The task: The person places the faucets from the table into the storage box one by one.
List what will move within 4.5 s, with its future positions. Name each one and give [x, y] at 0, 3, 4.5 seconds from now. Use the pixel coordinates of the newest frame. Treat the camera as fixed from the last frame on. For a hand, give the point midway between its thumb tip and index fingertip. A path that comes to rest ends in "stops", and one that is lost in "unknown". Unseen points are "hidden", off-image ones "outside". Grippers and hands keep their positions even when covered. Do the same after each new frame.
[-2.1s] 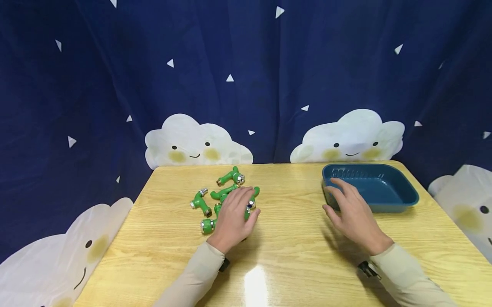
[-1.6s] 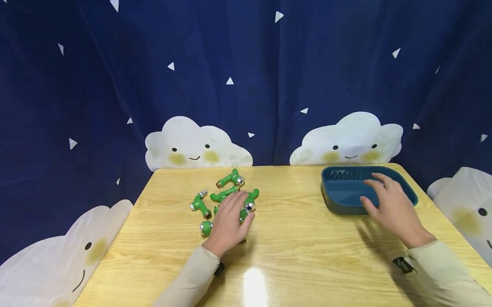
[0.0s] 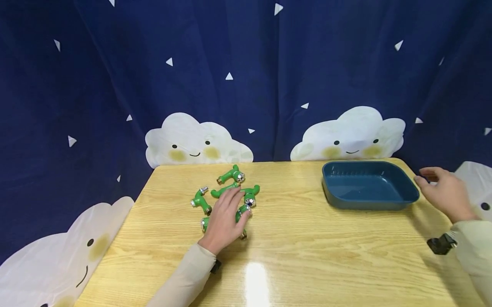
dark blue plastic storage box: [369, 185] hidden [327, 189]

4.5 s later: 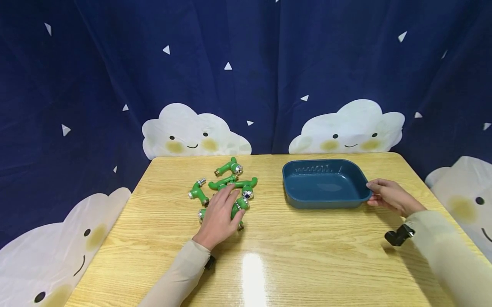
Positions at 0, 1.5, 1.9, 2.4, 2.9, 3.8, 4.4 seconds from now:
dark blue plastic storage box: [325, 183] [305, 186] [297, 188] [297, 189] [296, 189] [291, 189] [287, 189]
right hand: [366, 186] [344, 189] [338, 193] [342, 180] [333, 179] [327, 180] [324, 181]

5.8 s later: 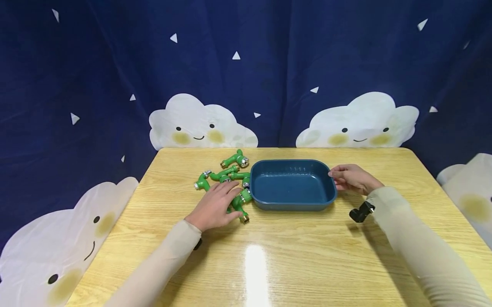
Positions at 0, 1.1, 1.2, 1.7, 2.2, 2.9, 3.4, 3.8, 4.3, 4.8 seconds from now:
green faucet: [241, 201] [241, 201] [241, 201] [243, 203] [243, 203] [237, 197] [236, 190] [239, 186] [240, 182] [255, 180]
left hand: [245, 201] [252, 204] [252, 204] [252, 205] [251, 205] [246, 197] [245, 191] [247, 187] [250, 182] [264, 181]

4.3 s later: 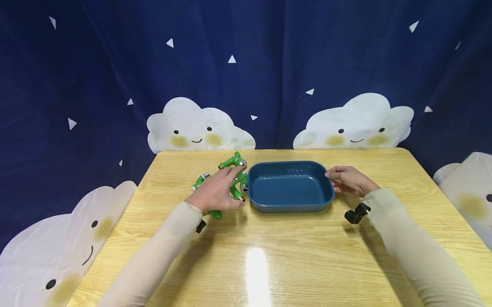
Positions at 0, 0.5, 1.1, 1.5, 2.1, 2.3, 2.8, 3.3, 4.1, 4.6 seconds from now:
green faucet: [236, 184] [250, 182] [258, 179] [263, 179] [268, 179] [273, 179] [283, 179] [287, 177] [295, 180] [299, 182]
left hand: [247, 183] [261, 182] [270, 180] [275, 179] [280, 179] [284, 179] [294, 180] [297, 177] [304, 179] [308, 182]

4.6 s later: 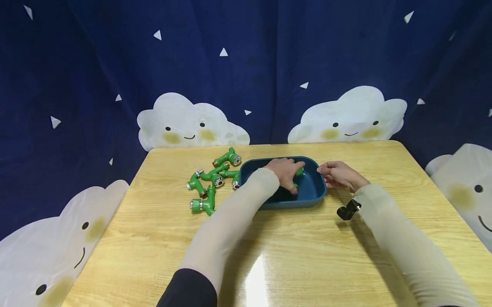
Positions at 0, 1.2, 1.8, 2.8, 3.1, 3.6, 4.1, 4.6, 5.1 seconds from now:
green faucet: [294, 178] [304, 185] hidden [300, 182] stops
left hand: [304, 178] [311, 184] [313, 183] [311, 173] [308, 167] [294, 166] [267, 173] [241, 182] [226, 191]

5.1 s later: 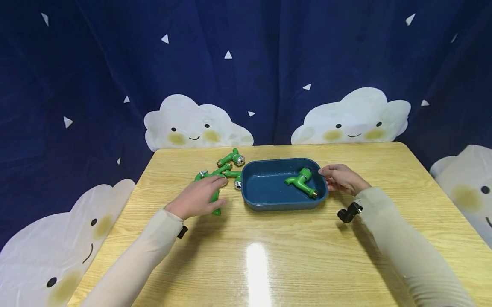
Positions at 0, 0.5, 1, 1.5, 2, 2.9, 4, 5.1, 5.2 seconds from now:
left hand: [230, 190] [211, 198] [205, 199] [203, 201] [203, 204] [203, 203] [206, 200] [211, 192] [212, 191]

